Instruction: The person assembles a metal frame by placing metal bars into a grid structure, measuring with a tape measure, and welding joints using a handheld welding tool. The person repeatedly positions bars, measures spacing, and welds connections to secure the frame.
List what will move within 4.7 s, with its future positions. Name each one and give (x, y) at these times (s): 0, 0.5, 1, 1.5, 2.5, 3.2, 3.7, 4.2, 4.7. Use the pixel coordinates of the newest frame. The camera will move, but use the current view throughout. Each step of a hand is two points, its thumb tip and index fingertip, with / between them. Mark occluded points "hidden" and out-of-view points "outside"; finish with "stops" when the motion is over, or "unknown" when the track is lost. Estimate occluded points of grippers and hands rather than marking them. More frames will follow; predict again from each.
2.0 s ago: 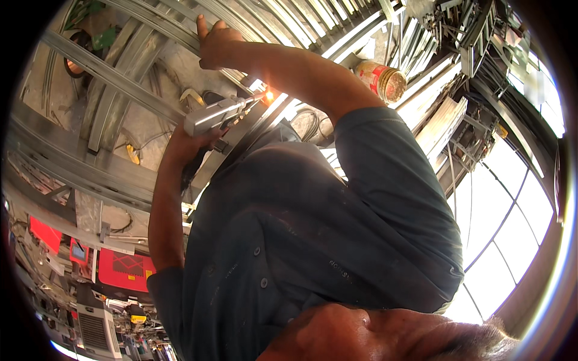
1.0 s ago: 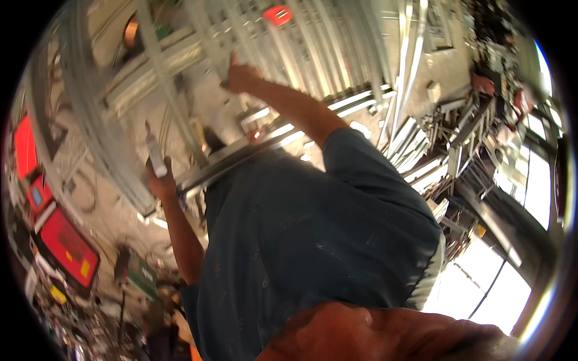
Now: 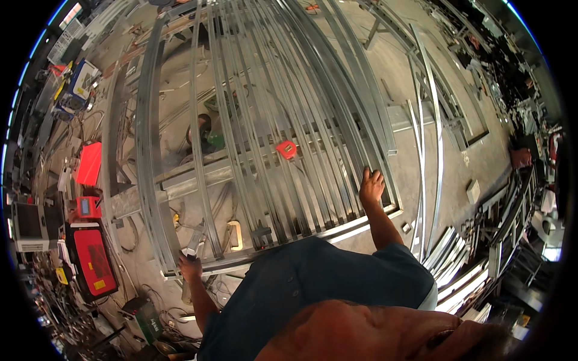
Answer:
long square steel bar: (348, 117) (337, 103) (305, 102) (305, 100) (287, 109) (256, 90) (253, 90) (249, 97) (250, 120)
left hand: (196, 259)/(177, 250) (204, 256)/(182, 244) (200, 261)/(177, 253) (152, 271)/(141, 272) (232, 259)/(214, 247) (263, 225)/(261, 227) (250, 242)/(249, 240) (250, 249)/(246, 248) (252, 255)/(246, 244)
right hand: (368, 178)/(369, 169) (353, 181)/(359, 170) (315, 183)/(317, 173) (316, 175)/(314, 170) (286, 178)/(286, 177) (250, 185)/(247, 186) (246, 186)/(244, 188) (244, 188)/(239, 191) (248, 190)/(244, 192)

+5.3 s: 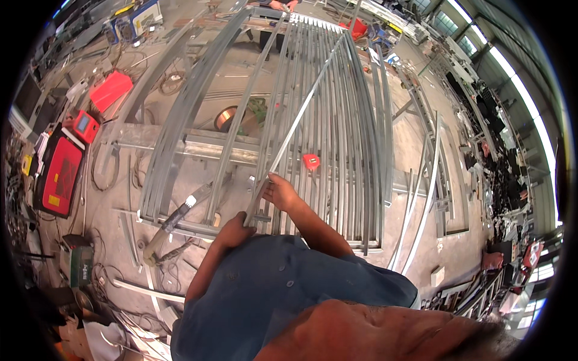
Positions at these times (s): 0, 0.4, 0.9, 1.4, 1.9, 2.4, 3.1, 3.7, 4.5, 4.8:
long square steel bar: (297, 119) (300, 118) (300, 118) (300, 118) (299, 117) (272, 111) (258, 106) (253, 130) (247, 168) (246, 168)
left hand: (253, 230)/(245, 219) (254, 229)/(243, 219) (254, 229)/(242, 220) (255, 229)/(243, 220) (252, 228)/(242, 220) (235, 234)/(231, 222) (235, 227)/(233, 218) (244, 213)/(240, 208) (242, 216)/(237, 211) (239, 220)/(235, 213)
right hand: (270, 173)/(262, 175) (269, 173)/(260, 176) (268, 174)/(260, 176) (268, 175)/(260, 177) (271, 153)/(267, 154) (241, 160)/(245, 151) (233, 162)/(240, 150) (282, 205)/(285, 197) (264, 225)/(264, 220) (265, 221)/(265, 219)

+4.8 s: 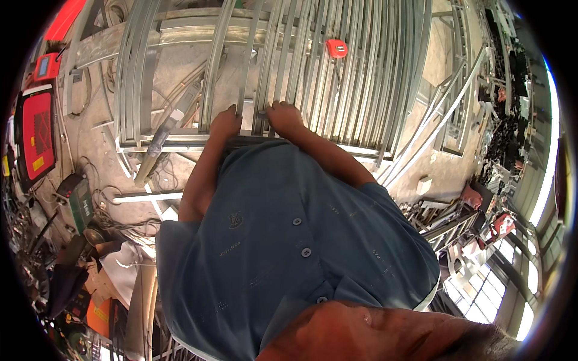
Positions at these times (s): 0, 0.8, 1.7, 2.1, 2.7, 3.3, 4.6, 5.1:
silver handheld welding gun: (175, 116) (175, 116) (175, 116) (175, 116) (175, 116) (177, 114) (179, 103) (212, 101)
long square steel bar: (247, 50) (252, 43) (253, 41) (255, 45) (256, 47) (259, 24) (260, 36) (258, 34)
small metal spacer block: (262, 116) (248, 109) (244, 111) (251, 115) stops
left hand: (239, 115)/(234, 106) (236, 114)/(236, 110) (237, 116)/(239, 106) (238, 116)/(239, 103) (241, 118)/(241, 105) (173, 136)/(164, 116) (167, 117)/(180, 101) (202, 111)/(205, 109)
right hand: (273, 117)/(273, 114) (259, 115)/(261, 107) (256, 118)/(253, 108) (255, 105)/(262, 90) (245, 90)/(276, 62) (242, 91)/(271, 64) stops

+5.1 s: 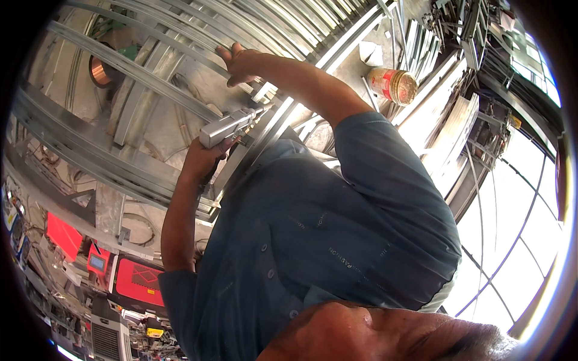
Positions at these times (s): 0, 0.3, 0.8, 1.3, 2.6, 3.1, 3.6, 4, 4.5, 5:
silver handheld welding gun: (227, 126) (228, 125) (229, 123) (230, 122) (232, 124) (193, 163) (184, 160) (194, 159) (188, 161) (187, 159)
long square steel bar: (176, 45) (177, 43) (179, 42) (178, 43) (177, 42) (177, 47) (181, 55) (164, 54) stops
small metal spacer block: (262, 91) (262, 91) (262, 91) (262, 91) (262, 91) (262, 91) (262, 91) (262, 91) (259, 93) (251, 96)
left hand: (230, 141)/(228, 134) (231, 138)/(230, 132) (231, 135)/(230, 130) (232, 134)/(231, 132) (237, 137)/(235, 133) (204, 178)/(198, 174) (196, 160)/(188, 165) (207, 161)/(185, 166) (214, 175)/(194, 181) (214, 175)/(194, 183)
right hand: (229, 85)/(220, 47) (229, 85)/(220, 47) (229, 85)/(220, 48) (229, 85)/(220, 48) (229, 85)/(220, 48) (229, 86)/(220, 47) (227, 82)/(218, 42) (237, 80)/(232, 60) (267, 81)/(263, 80) (264, 80)/(260, 78)

